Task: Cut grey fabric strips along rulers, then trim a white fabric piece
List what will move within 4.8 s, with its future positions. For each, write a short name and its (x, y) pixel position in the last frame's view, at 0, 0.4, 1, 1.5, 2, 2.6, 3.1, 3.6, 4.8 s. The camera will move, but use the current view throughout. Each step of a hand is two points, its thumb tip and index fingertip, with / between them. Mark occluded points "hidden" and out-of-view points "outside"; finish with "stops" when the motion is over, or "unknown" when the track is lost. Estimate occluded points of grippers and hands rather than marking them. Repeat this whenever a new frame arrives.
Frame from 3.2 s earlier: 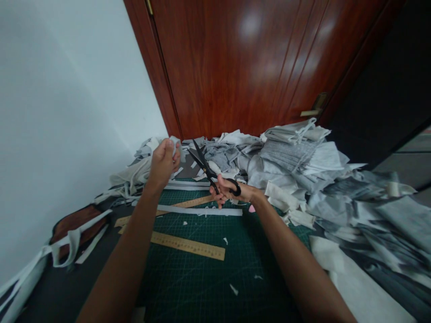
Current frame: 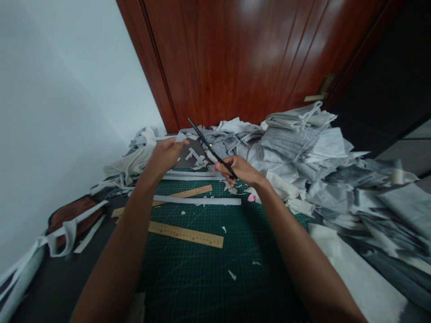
black tailor's scissors: (211, 148) (217, 138) (217, 137) (218, 156) (216, 154) (211, 146) (252, 115) (241, 133) (213, 150)
layered light grey fabric strip: (191, 176) (191, 176) (200, 172) (192, 132) (201, 137) (193, 145) (213, 153) (193, 107) (181, 132)
right hand: (212, 166)/(225, 175) (219, 152)/(220, 168) (218, 156)/(228, 166) (223, 167)/(230, 182) (216, 169)/(231, 181) (208, 163)/(219, 171) (234, 135)/(241, 144) (241, 142)/(238, 157) (210, 165)/(220, 175)

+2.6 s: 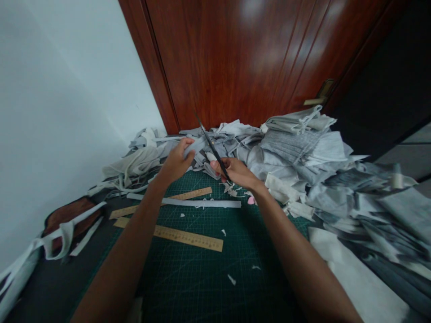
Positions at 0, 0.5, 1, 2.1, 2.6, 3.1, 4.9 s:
black tailor's scissors: (212, 148) (254, 118) (242, 135) (214, 152) (227, 126) (210, 151) (204, 161)
layered light grey fabric strip: (195, 147) (216, 155) (195, 112) (183, 135) (211, 136) (196, 132) hidden
left hand: (195, 151)/(197, 145) (213, 162)/(210, 169) (183, 135)/(189, 145) (178, 142)/(188, 148) (209, 150)/(209, 160) (189, 138)/(193, 147) unknown
right hand: (209, 165)/(219, 174) (235, 138)/(243, 147) (242, 145)/(239, 159) (211, 167)/(220, 177) (216, 150)/(219, 156) (217, 168)/(225, 178) (210, 173)/(210, 187)

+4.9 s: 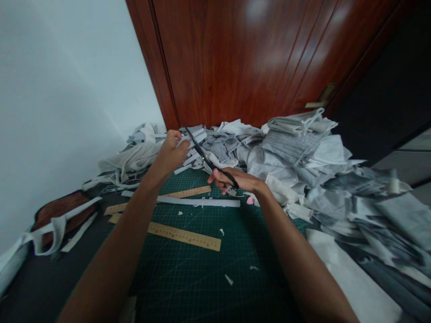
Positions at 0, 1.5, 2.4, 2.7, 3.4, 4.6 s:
black tailor's scissors: (205, 159) (227, 133) (219, 150) (207, 152) (217, 138) (229, 141)
long pale grey fabric strip: (185, 201) (189, 201) (168, 121) (194, 130) (210, 157) (188, 112)
right hand: (211, 171)/(210, 186) (225, 152)/(229, 167) (221, 167)/(229, 179) (209, 175)/(225, 182) (209, 159)/(217, 167) (233, 153)/(228, 168)

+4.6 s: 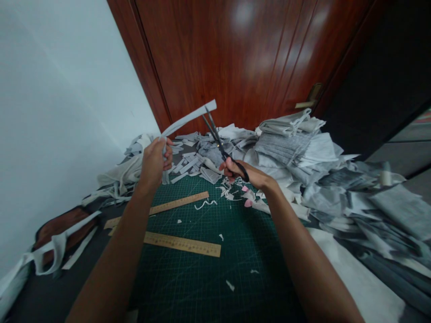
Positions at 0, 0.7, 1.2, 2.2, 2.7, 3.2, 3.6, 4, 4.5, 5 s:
black tailor's scissors: (221, 148) (203, 158) (207, 155) (197, 161) (198, 156) (197, 157) (204, 159) (215, 149) (229, 124) (236, 122)
long pale grey fabric strip: (179, 124) (176, 139) (178, 139) (183, 139) (183, 134) (189, 134) (175, 142) (171, 143) (203, 156) (211, 163)
left hand: (168, 139)/(171, 144) (176, 145)/(175, 152) unknown
right hand: (224, 159)/(223, 173) (208, 172)/(206, 186) (215, 165)/(208, 183) (207, 178)/(205, 191) (205, 170)/(197, 186) (204, 169)/(198, 186) (208, 184)/(222, 188) (216, 172)/(226, 177) (206, 150)/(209, 153) (219, 146)/(218, 152)

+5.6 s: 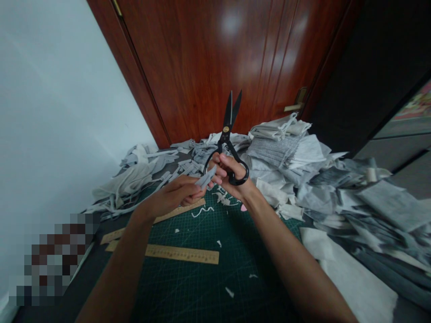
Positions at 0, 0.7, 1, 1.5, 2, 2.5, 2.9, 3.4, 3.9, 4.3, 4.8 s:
black tailor's scissors: (226, 133) (206, 133) (217, 128) (240, 122) (206, 152) (188, 153) (208, 164) (218, 154) (197, 142) (190, 145) (172, 167)
long pale grey fabric strip: (205, 179) (199, 184) (201, 174) (178, 130) (168, 127) (175, 132) (158, 153) (160, 151) (184, 152) (174, 143) (146, 136)
left hand: (202, 188)/(189, 200) (196, 192)/(181, 207) (201, 180)/(203, 196) (166, 150)/(171, 167) (160, 148)/(167, 165) (174, 154)/(177, 168) (162, 155)/(168, 165) (160, 155)/(165, 168) (177, 159)/(178, 182) (167, 152)/(171, 177) (144, 148)/(153, 163)
right hand: (219, 154)/(218, 165) (213, 175)/(198, 179) (198, 173)/(202, 169) (240, 145)/(230, 156) (217, 170)/(207, 185) (194, 174)/(206, 191) (214, 191)/(227, 193) (218, 178)/(225, 180) (200, 171)/(199, 183) (195, 174)/(194, 185) (180, 194)/(189, 211)

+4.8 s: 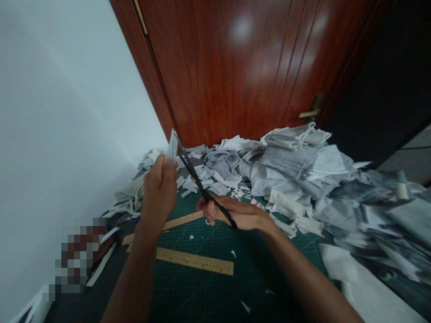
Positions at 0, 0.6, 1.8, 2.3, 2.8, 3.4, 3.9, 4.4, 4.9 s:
black tailor's scissors: (195, 178) (205, 171) (199, 176) (206, 178) (213, 179) (220, 166) (216, 162) (224, 150) (234, 145)
long pale grey fabric strip: (172, 148) (181, 160) (182, 158) (185, 158) (184, 164) (175, 157) (195, 170) (215, 187) (200, 164)
left hand: (171, 159)/(177, 173) (183, 162)/(185, 177) (186, 162)/(183, 164) (188, 164)/(185, 166) (184, 161)/(180, 165) (177, 157)/(170, 163) (199, 168)/(200, 174) (221, 186)/(216, 185) (202, 168)/(192, 173)
right hand: (205, 206)/(210, 221) (206, 200)/(216, 206) (210, 207)/(212, 213) (211, 211)/(221, 212) (224, 217)/(230, 212) (226, 202)/(234, 202) (218, 199)/(218, 198) (224, 183)/(223, 202) (243, 172)/(221, 191)

